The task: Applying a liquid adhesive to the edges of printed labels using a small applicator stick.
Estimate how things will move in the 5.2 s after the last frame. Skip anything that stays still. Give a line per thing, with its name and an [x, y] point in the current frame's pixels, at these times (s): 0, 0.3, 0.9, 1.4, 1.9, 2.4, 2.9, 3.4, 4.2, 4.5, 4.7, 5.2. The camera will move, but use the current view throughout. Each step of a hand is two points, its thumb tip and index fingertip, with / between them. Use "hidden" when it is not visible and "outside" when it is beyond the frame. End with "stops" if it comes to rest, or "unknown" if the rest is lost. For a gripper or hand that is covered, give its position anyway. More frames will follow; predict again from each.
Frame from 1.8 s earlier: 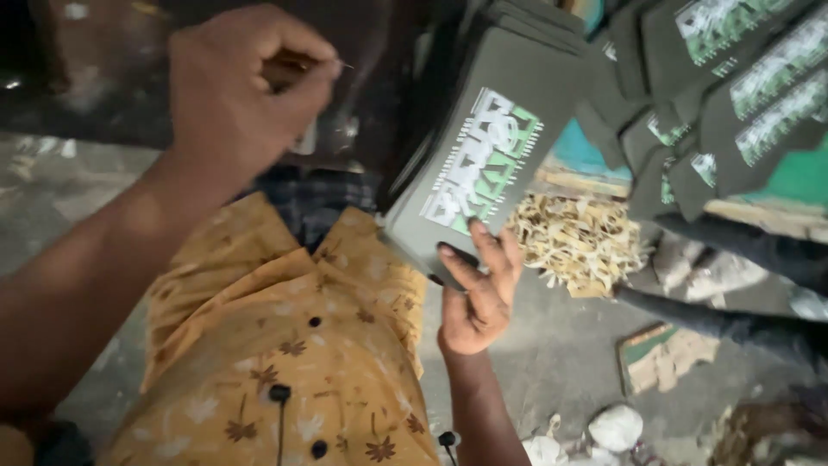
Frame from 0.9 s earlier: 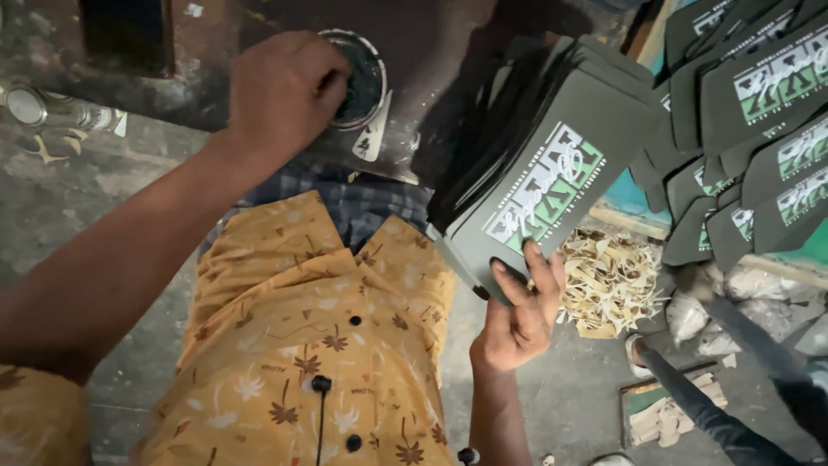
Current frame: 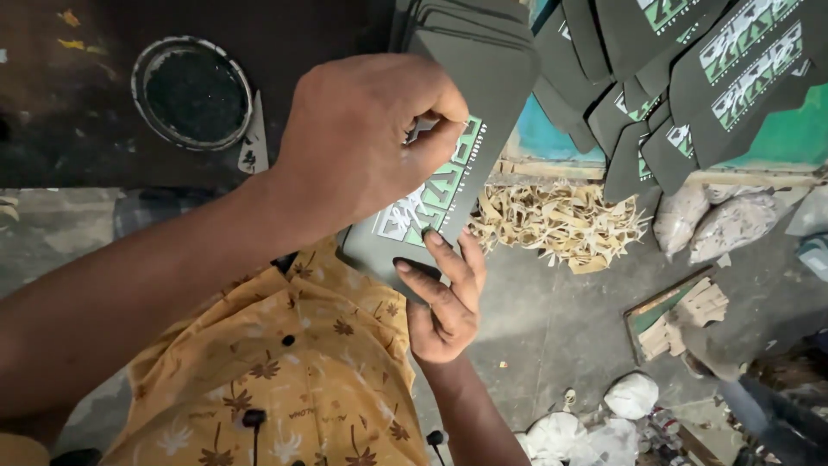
thin applicator stick: [467, 127] [468, 130] [412, 143] [410, 145] [410, 142] [204, 127] [252, 158] [322, 201] [384, 190] stops
left hand: [444, 128]/[440, 125] [443, 127]/[441, 128] [405, 144]/[394, 134] [401, 148]/[392, 144] [403, 146]/[391, 139] [199, 136]/[186, 130] [194, 139]/[187, 140] [308, 202]/[296, 196] [379, 190]/[365, 193] [377, 195]/[363, 198] [379, 192]/[363, 193] [372, 197]/[361, 194]
right hand: [417, 285]/[402, 269] [413, 283]/[402, 268] [414, 285]/[398, 270] [415, 293]/[397, 270] [413, 288]/[397, 271] [422, 293]/[405, 269] [418, 280]/[406, 262] [416, 276]/[392, 246] [402, 275]/[387, 240] stops

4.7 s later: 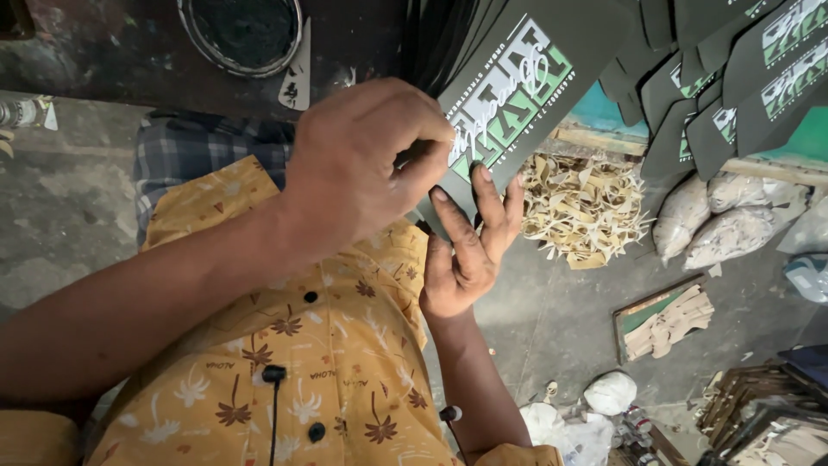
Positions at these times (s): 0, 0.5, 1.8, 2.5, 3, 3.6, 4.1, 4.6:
thin applicator stick: [455, 138] [450, 140] hidden hidden hidden [450, 149] [448, 146] [446, 153]
left hand: [448, 139]/[435, 136] [439, 144]/[431, 137] [223, 75]/[215, 72] [222, 43]/[214, 42] [264, 54]/[252, 53] [444, 143]/[430, 145] stops

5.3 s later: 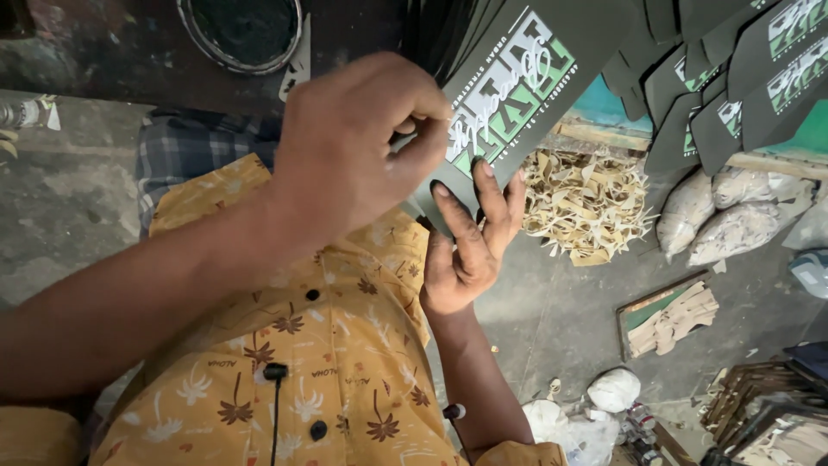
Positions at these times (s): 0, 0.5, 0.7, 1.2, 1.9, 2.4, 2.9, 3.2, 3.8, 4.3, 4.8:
thin applicator stick: [455, 118] [456, 124] [457, 124] [457, 122] [425, 100] hidden hidden hidden hidden [344, 57] [423, 104]
dark green printed label: [510, 89] [510, 89] [510, 89] [510, 89] [600, 71] [816, 40] [698, 60] stops
left hand: [444, 120]/[427, 127] [444, 122]/[426, 127] [446, 118]/[429, 125] [447, 119]/[431, 127] [405, 100]/[395, 95] outside [247, 20]/[239, 16] [247, 23]/[241, 18] [247, 15]/[241, 10] [336, 46]/[318, 47] [405, 101]/[393, 95]
right hand: [443, 234]/[435, 194] [445, 231]/[437, 193] [444, 233]/[436, 193] [443, 231]/[436, 191] [702, 193]/[709, 146] [674, 153]/[680, 129] [526, 214]/[551, 182] [459, 226]/[497, 182] [470, 226]/[504, 194] [458, 243]/[497, 201] [471, 241]/[493, 207]

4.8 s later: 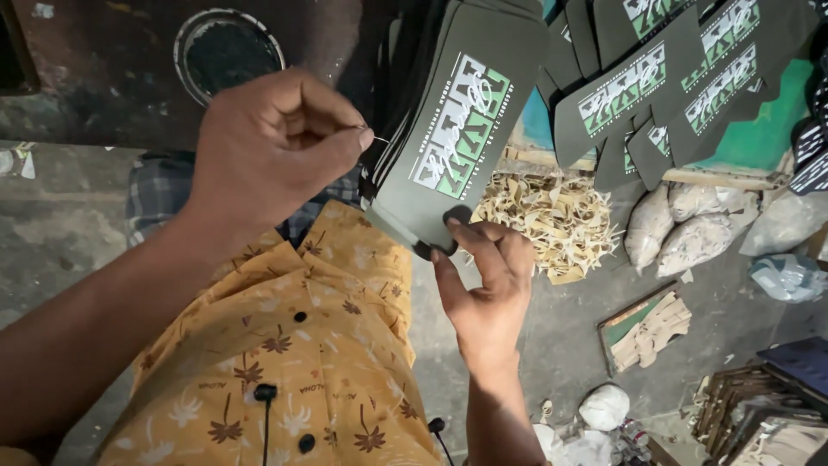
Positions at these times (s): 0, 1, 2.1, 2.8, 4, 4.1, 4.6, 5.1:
thin applicator stick: [379, 138] [433, 148] [317, 85] [317, 92] [305, 94] [307, 91] [305, 85] [308, 100]
dark green printed label: [461, 127] [469, 110] [587, 102] [783, 154] outside outside [493, 208] [480, 221]
left hand: [363, 137]/[352, 132] [423, 148]/[418, 138] [287, 78]/[282, 70] [291, 86]/[289, 77] [281, 91]/[280, 83] [281, 85]/[278, 79] [285, 84]/[283, 79] [284, 98]/[282, 90]
right hand: [440, 258]/[455, 226] [461, 235]/[468, 188] [640, 152]/[662, 130] [786, 243]/outside outside outside/[823, 134] [506, 169]/[513, 185] [484, 147]/[502, 168]

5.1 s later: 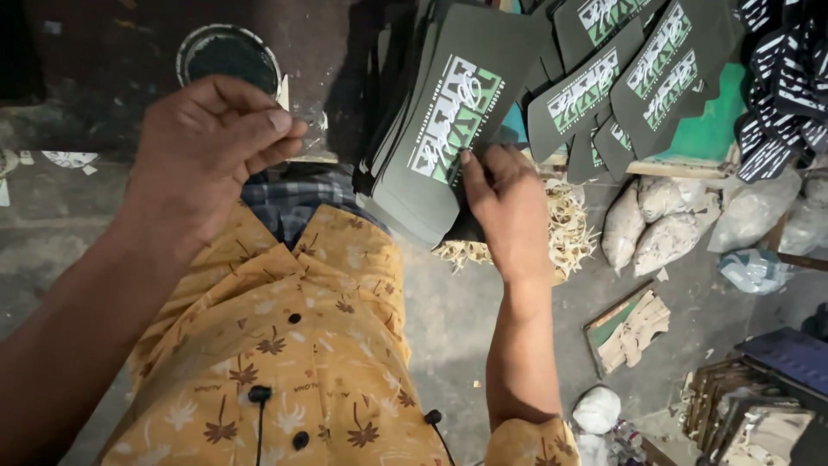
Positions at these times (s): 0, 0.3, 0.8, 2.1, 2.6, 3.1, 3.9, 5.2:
thin applicator stick: [298, 120] [299, 122] [295, 120] [426, 123] [428, 127] [426, 129] [442, 119] [462, 123]
dark green printed label: [466, 225] [472, 238] [659, 211] [435, 154] [432, 148] stops
dark green printed label: [455, 122] [482, 128] [673, 64] stops
left hand: [275, 119]/[274, 112] [276, 119]/[274, 112] [268, 118]/[264, 109] [416, 126]/[410, 126] [415, 132]/[411, 129] [415, 132]/[409, 131] [431, 119]/[421, 118] [451, 125]/[443, 122]
right hand: [466, 156]/[484, 175] [509, 163]/[511, 185] [690, 193]/[682, 192] [432, 232]/[435, 203] [431, 234]/[434, 204] [432, 236]/[433, 205] [432, 237]/[435, 207] [428, 246]/[433, 215]

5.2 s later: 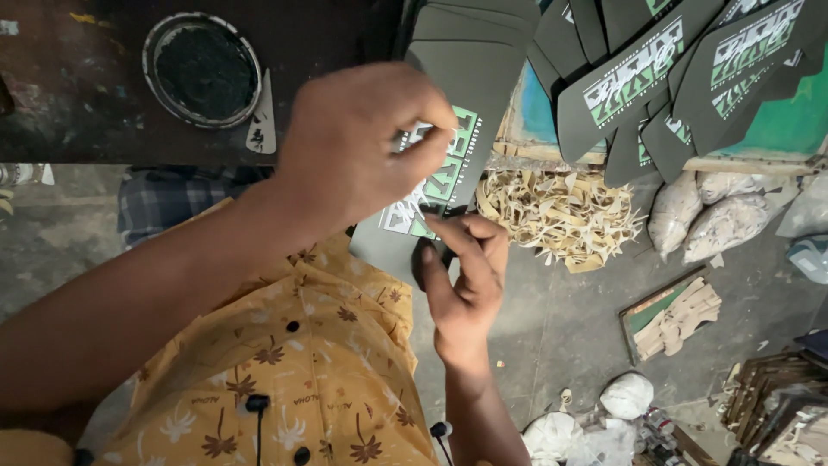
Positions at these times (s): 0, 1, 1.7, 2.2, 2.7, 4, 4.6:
thin applicator stick: [459, 128] [392, 144] [387, 146] [185, 70] hidden [397, 144] [395, 144]
left hand: [447, 129]/[435, 128] [382, 147]/[369, 145] [380, 151]/[367, 149] [178, 72]/[168, 71] [200, 87]/[185, 82] [387, 150]/[375, 147] [388, 148]/[369, 153]
right hand: [426, 256]/[431, 223] [411, 273]/[417, 222] [409, 272]/[414, 220] [413, 270]/[425, 224] [419, 268]/[428, 223] [406, 266]/[418, 220] [406, 268]/[417, 222]

